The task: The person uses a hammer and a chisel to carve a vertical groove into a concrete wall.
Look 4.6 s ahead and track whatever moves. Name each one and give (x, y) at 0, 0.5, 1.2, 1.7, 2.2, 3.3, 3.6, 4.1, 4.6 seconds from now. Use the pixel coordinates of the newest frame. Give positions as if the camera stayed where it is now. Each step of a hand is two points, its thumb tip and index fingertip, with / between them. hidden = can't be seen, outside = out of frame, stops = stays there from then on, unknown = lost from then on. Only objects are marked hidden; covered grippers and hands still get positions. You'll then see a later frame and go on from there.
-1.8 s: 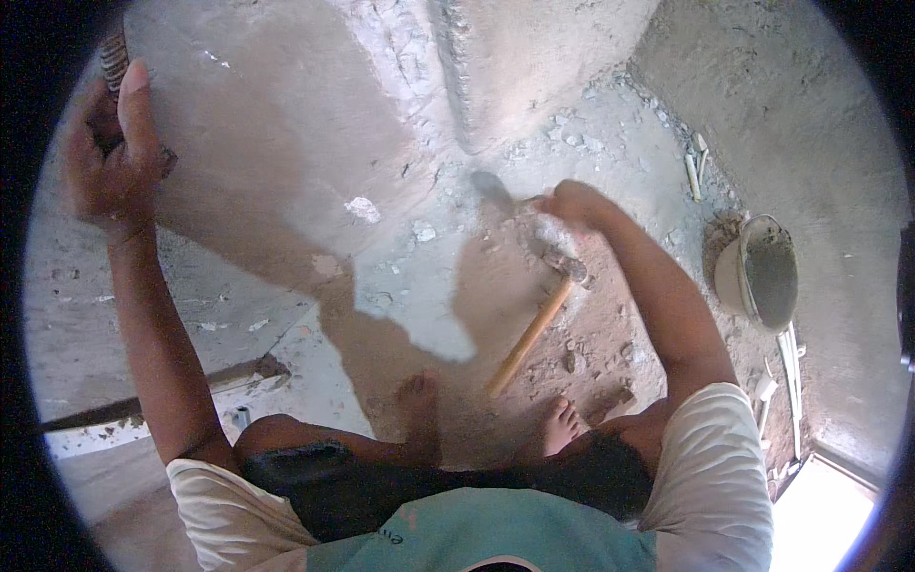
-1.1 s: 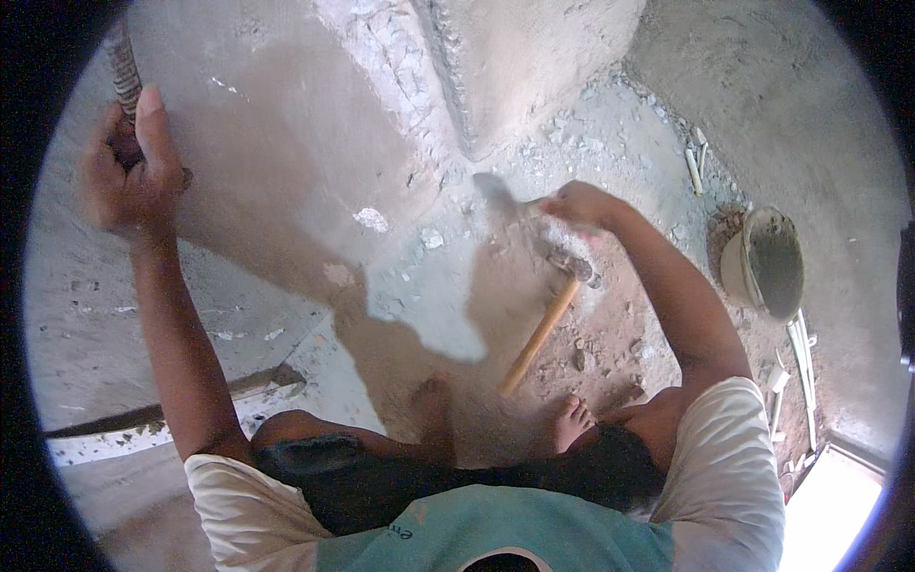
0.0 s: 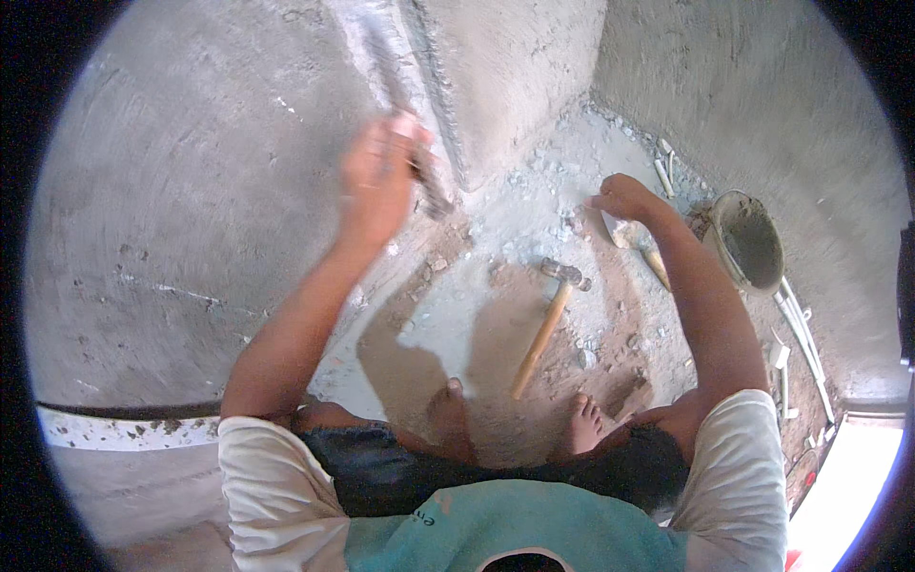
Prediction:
steel chisel: (409, 132) (492, 254) (479, 210) (467, 180) (470, 173) (477, 170) (472, 176) (480, 185) (475, 185)
ball-peen hammer with wooden handle: (546, 326) (546, 326) (541, 316) (548, 316) (550, 231) (497, 202) (516, 178) (529, 250) (553, 233)
left hand: (406, 121)/(419, 137) (501, 249)/(499, 257) (477, 201)/(483, 202) (473, 184)/(465, 178) (467, 185)/(470, 177) (482, 181)/(471, 179) (477, 189)/(468, 189) (486, 201)/(480, 195) (477, 200)/(473, 197)
right hand: (586, 201)/(611, 204) (536, 313)/(559, 326) (559, 300)/(538, 315) (545, 301)/(541, 317) (558, 239)/(554, 264) (498, 213)/(508, 226) (539, 181)/(537, 220) (533, 246)/(531, 272) (567, 233)/(554, 262)

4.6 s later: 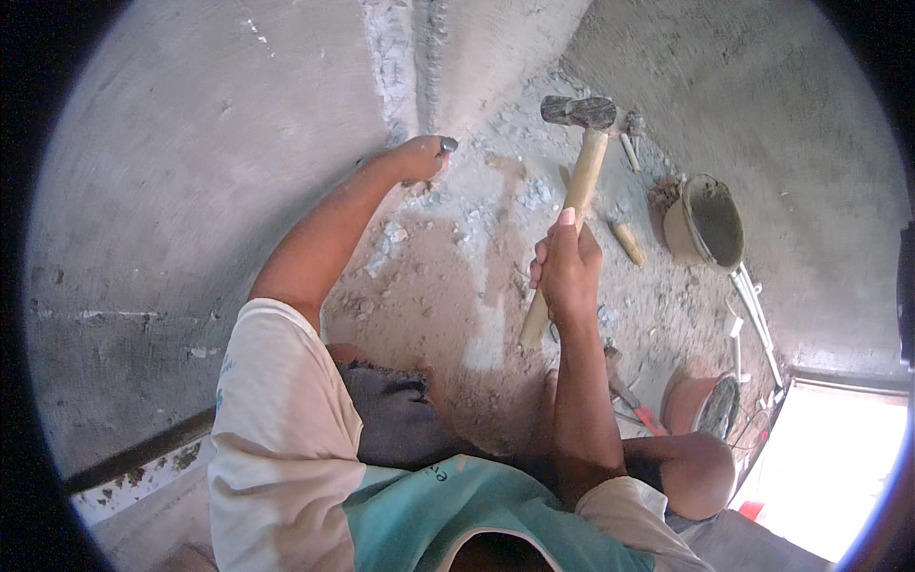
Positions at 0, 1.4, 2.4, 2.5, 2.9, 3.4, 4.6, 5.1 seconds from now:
steel chisel: (443, 149) (435, 179) (428, 179) (428, 179) (426, 178) (421, 176) (434, 169) (437, 173)
ball-peen hammer with wooden handle: (573, 214) (483, 256) (666, 138) (624, 172) (547, 164) (488, 247) (525, 228) (671, 136)
left hand: (446, 165)/(440, 161) (440, 187)/(439, 181) (425, 195)/(428, 189) (430, 193)/(432, 188) (428, 193)/(431, 186) (427, 202)/(429, 196) (441, 184)/(435, 184) (444, 191)/(437, 187)
right hand: (572, 211)/(552, 240) (476, 263)/(482, 277) (633, 154)/(570, 157) (564, 190)/(528, 198) (539, 183)/(518, 214) (486, 250)/(481, 278) (518, 239)/(509, 268) (622, 153)/(596, 161)

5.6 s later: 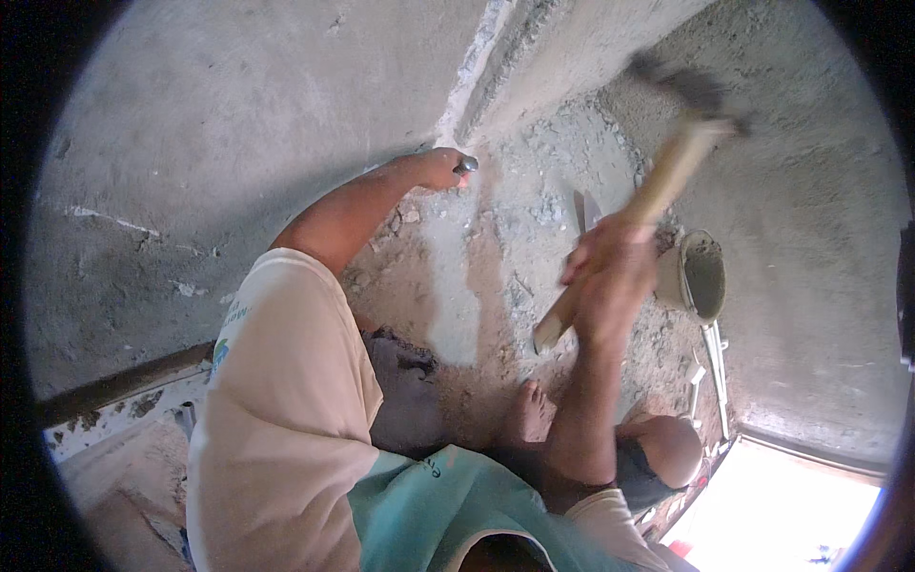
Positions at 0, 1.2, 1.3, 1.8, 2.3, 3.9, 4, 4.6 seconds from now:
steel chisel: (463, 166) (449, 162) (469, 169) (470, 188) (476, 176) (450, 176) (449, 177) (455, 160)
ball-peen hammer with wooden handle: (639, 214) (514, 249) (592, 214) (504, 256) (569, 231) (665, 178) (684, 179) (602, 209)
right hand: (646, 224)/(597, 232) (511, 252)/(502, 281) (584, 226)/(562, 254) (500, 262)/(495, 284) (538, 245)/(525, 256) (642, 203)/(585, 210) (661, 202)/(596, 199) (595, 228)/(562, 254)

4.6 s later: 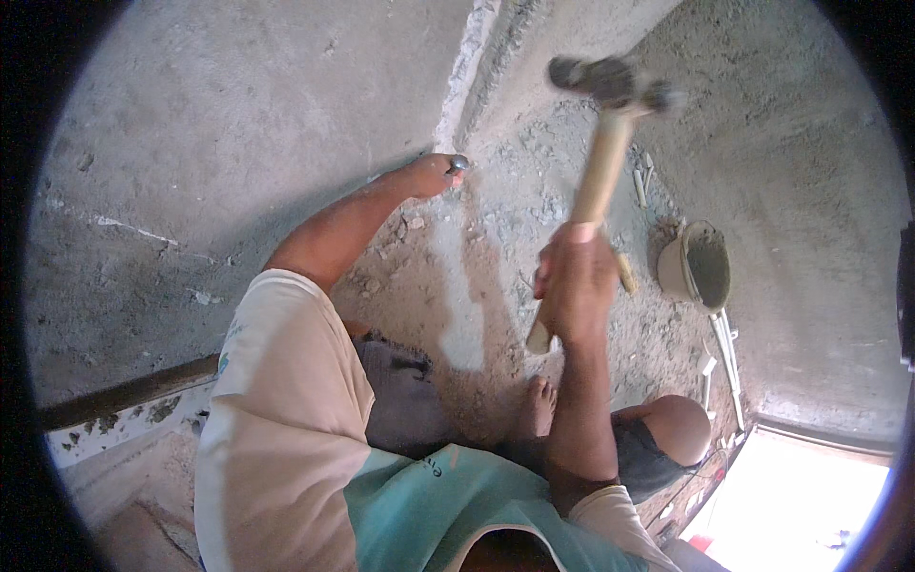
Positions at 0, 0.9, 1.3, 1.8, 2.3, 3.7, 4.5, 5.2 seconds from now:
steel chisel: (455, 166) (435, 173) (424, 176) (441, 177) (439, 183) (442, 183) (454, 181) (445, 189)
ball-peen hammer with wooden handle: (590, 203) (542, 174) (484, 256) (529, 211) (675, 163) (676, 180) (487, 259) (490, 264)
left hand: (459, 183)/(453, 180) (447, 190)/(446, 185) (432, 189)/(429, 180) (451, 191)/(446, 189) (444, 197)/(440, 195) (448, 200)/(445, 195) stops
right hand: (584, 221)/(556, 249) (533, 207)/(516, 216) (481, 263)/(472, 284) (514, 227)/(505, 226) (645, 188)/(588, 186) (603, 209)/(559, 201) (492, 257)/(490, 271) (492, 251)/(486, 275)

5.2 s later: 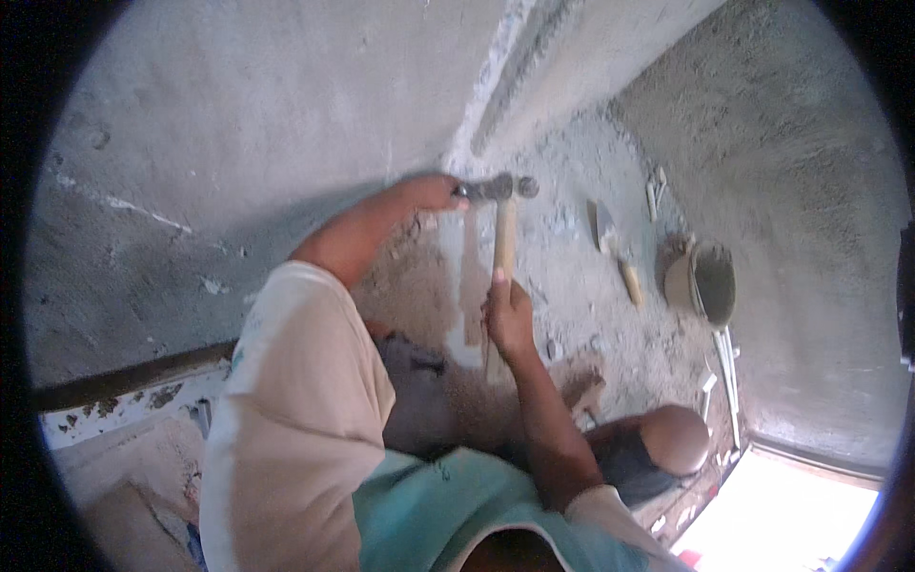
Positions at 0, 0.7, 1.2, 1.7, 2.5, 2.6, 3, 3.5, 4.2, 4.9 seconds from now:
steel chisel: (459, 190) (450, 181) (471, 186) (471, 176) (486, 183) (488, 182) (486, 185) (484, 184) (487, 168) (480, 174)
ball-peen hammer with wooden handle: (502, 269) (504, 269) (534, 249) (520, 311) (541, 295) (568, 279) (701, 253) (641, 246) (598, 251) (557, 246)
left hand: (466, 203)/(463, 195) (464, 211)/(462, 198) (469, 204)/(463, 197) (476, 187)/(475, 182) (486, 198)/(483, 188) (485, 197)/(483, 188) (484, 202)/(481, 191) (480, 201)/(483, 188) (488, 188)/(483, 182) (486, 192)/(480, 183)
right hand: (506, 256)/(497, 279) (510, 286)/(503, 307) (521, 257)/(518, 263) (520, 295)/(511, 320) (549, 284)/(527, 307) (576, 273)/(550, 294) (690, 267)/(643, 252) (639, 258)/(604, 267) (599, 259)/(570, 277) (562, 250)/(543, 280)

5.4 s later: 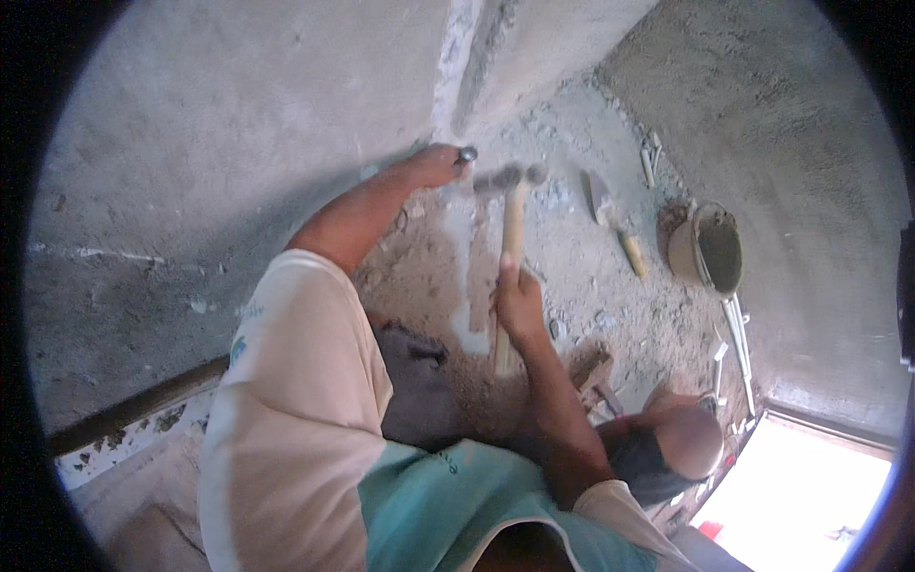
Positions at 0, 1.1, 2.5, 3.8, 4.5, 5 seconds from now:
steel chisel: (462, 159) (480, 152) (473, 155) (475, 143) (482, 165) (481, 169)
ball-peen hammer with wooden handle: (510, 260) (633, 215) (552, 228) (565, 212) (540, 246) (518, 251)
left hand: (472, 168)/(461, 163) (486, 172)/(471, 163) (478, 185)/(466, 178) (477, 180)/(468, 171) (481, 182)/(473, 173) (482, 192)/(479, 181)
right hand: (509, 255)/(506, 277) (630, 228)/(601, 245) (547, 240)/(535, 263) (563, 239)/(549, 264) (540, 245)/(532, 268) (523, 250)/(519, 262)

